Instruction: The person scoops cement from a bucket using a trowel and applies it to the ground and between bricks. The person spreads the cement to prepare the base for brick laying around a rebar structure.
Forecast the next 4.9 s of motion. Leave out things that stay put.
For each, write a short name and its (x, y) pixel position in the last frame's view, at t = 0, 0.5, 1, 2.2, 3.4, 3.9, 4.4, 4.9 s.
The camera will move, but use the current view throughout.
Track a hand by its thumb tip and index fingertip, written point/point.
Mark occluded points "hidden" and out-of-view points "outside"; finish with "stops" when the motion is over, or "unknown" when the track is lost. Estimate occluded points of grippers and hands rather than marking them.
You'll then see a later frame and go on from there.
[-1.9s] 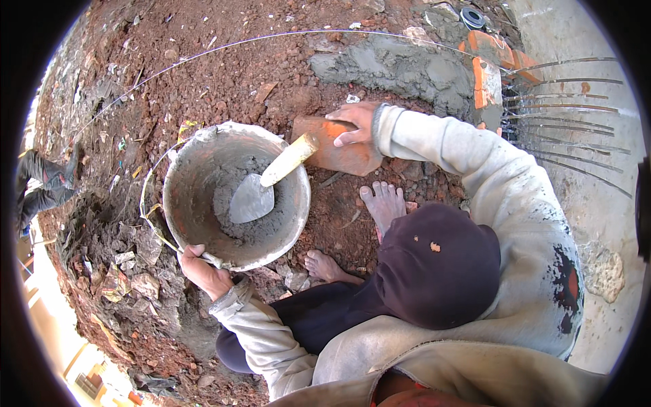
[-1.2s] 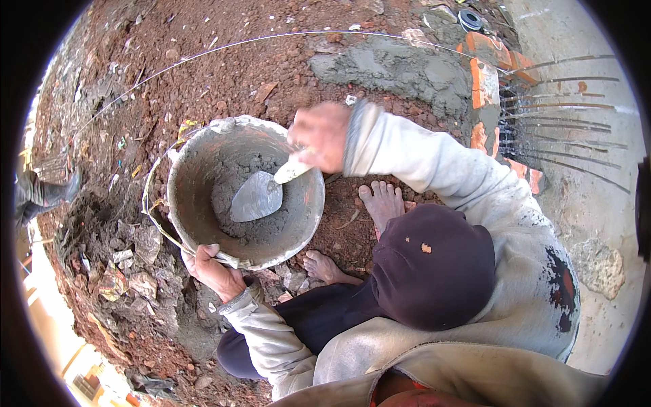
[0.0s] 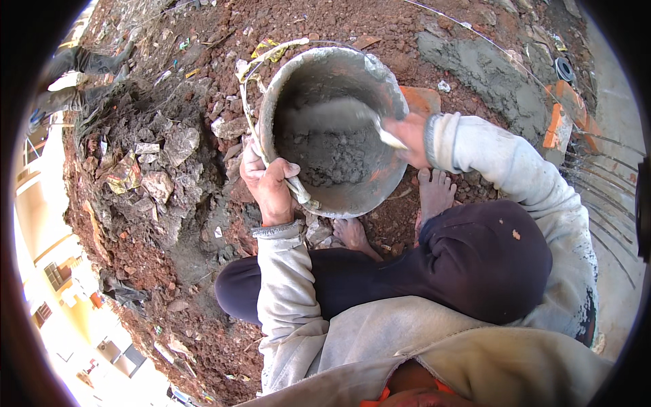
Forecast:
cement-stained bucket: (334, 132) (362, 129) (346, 136) (365, 143) (354, 120) (358, 127) (352, 119) (310, 109)
wooden-handled trowel: (351, 119) (365, 124) (376, 150) (379, 165) (366, 151) (372, 169) (356, 160) (482, 107)
left hand: (287, 167)/(270, 123) (315, 161)/(309, 115) (327, 154)/(324, 121) (342, 144)/(338, 108) (323, 149)/(321, 127) (328, 153)/(322, 122) (298, 150)/(284, 110) (249, 140)/(247, 122)
right hand: (402, 156)/(386, 137) (405, 155)/(392, 135) (399, 185)/(394, 175) (397, 190)/(390, 186) (395, 185)/(388, 175) (394, 198)/(392, 193) (414, 195)/(404, 190) (526, 163)/(517, 153)

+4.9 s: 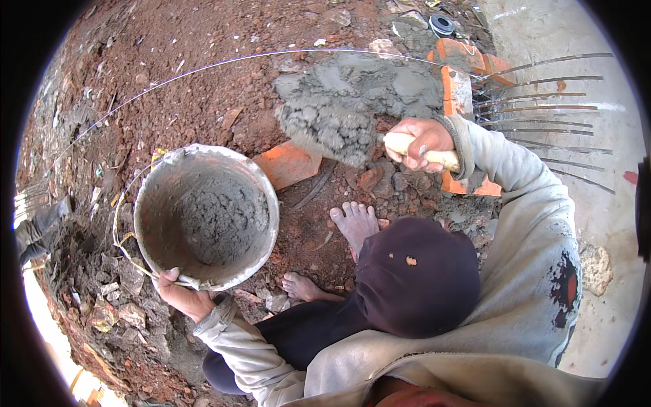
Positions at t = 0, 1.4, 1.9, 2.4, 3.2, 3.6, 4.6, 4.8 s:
wooden-handled trowel: (348, 134) (388, 107) (348, 93) (426, 112) (427, 116) (304, 101) (363, 120) (365, 101)
right hand: (414, 166)/(402, 160) (428, 136)/(429, 120) (377, 122)/(381, 109) (450, 128)/(455, 125) (437, 124)/(432, 133) (314, 109)/(313, 123) (383, 123)/(375, 133) (375, 119)/(378, 131)

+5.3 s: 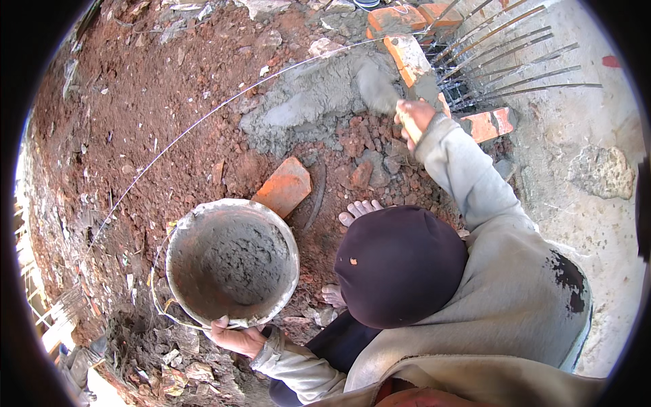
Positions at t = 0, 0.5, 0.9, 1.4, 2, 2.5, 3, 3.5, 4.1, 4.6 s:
cement-stained bucket: (232, 264) (237, 261) (240, 250) (239, 253) (235, 255) (236, 253) (221, 238) (246, 197) (240, 186) (233, 189)
wooden-handled trowel: (384, 96) (386, 110) (389, 95) (406, 79) (307, 109) (313, 107) (389, 107) (375, 116) (270, 155) (268, 181)
black plastic bag: hidden hidden hidden hidden hidden hidden (518, 143) (518, 143) (518, 143) (484, 102)
left hand: (222, 320)/(209, 306) (230, 318)/(206, 306) (232, 306)/(206, 292) (228, 305)/(202, 295) (227, 297)/(205, 289) (227, 308)/(199, 293) (199, 302)/(171, 284) (213, 254)/(196, 242) (199, 223)/(182, 208) (193, 231)/(174, 210)
right hand: (396, 101)/(392, 108) (399, 127)/(409, 129) (418, 121)/(422, 105) (444, 72)/(441, 63) (334, 94)/(338, 86) (342, 127)/(347, 127) (398, 118)/(394, 126) (393, 142)/(388, 145) (336, 180)/(309, 152) (472, 107)/(470, 103)

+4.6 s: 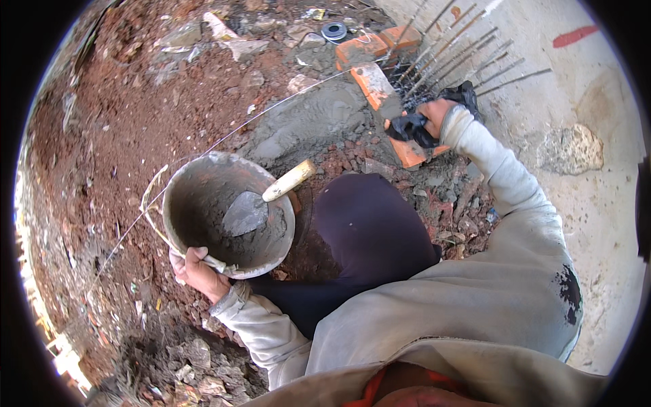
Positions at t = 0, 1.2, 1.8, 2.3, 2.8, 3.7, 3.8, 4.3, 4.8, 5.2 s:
cement-stained bucket: (229, 215) (224, 235) (233, 240) (230, 235) (237, 227) (244, 213) (245, 215) (222, 229) (217, 232) (217, 232)
wooden-handled trowel: (256, 207) (257, 216) (279, 217) (237, 214) (242, 177) (275, 232) (267, 245) (310, 168) (381, 99) (359, 127)
black plastic bag: (430, 115) hidden hidden hidden hidden (93, 142) (93, 142) (93, 142) (93, 142) hidden
left hand: (198, 250)/(182, 234) (213, 262)/(186, 241) (229, 256)/(206, 233) (223, 263)/(206, 243) (235, 248)/(215, 219) (235, 252)/(221, 230) (231, 251)/(219, 231) (202, 275)/(177, 260) (195, 281)/(176, 266) (195, 281)/(178, 268)
right hand: (423, 121)/(422, 118) (305, 204)/(281, 194) (320, 222)/(309, 215) (281, 224)/(271, 208) (282, 179)/(267, 170) (306, 238)/(301, 233) (303, 251)/(298, 247) (361, 185)/(346, 187) (374, 141)/(383, 127) (365, 139)/(359, 145)

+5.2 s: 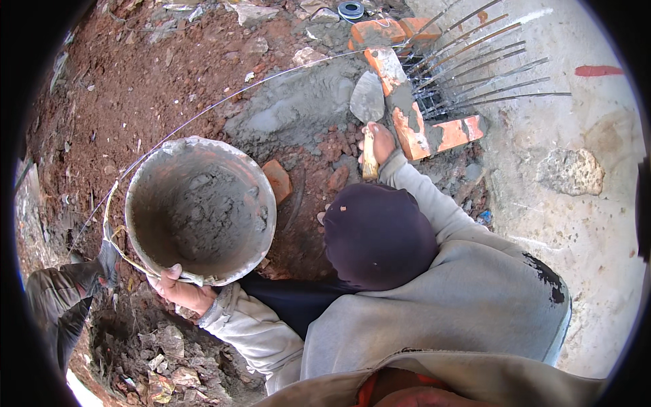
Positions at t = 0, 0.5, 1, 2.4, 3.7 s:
cement-stained bucket: (200, 212) (201, 210) (194, 218) (189, 222) (216, 228)
wooden-handled trowel: (368, 110) (367, 101) (360, 103) (310, 129) (344, 53)
left hand: (173, 269)/(154, 251) (173, 266)/(153, 246) (168, 273)/(154, 256) (160, 277)/(154, 264) (220, 238)/(188, 209)
right hand: (371, 123)/(363, 129) (366, 105)/(364, 114) (360, 100)/(357, 108) (317, 116)/(303, 122) (369, 107)/(366, 96)

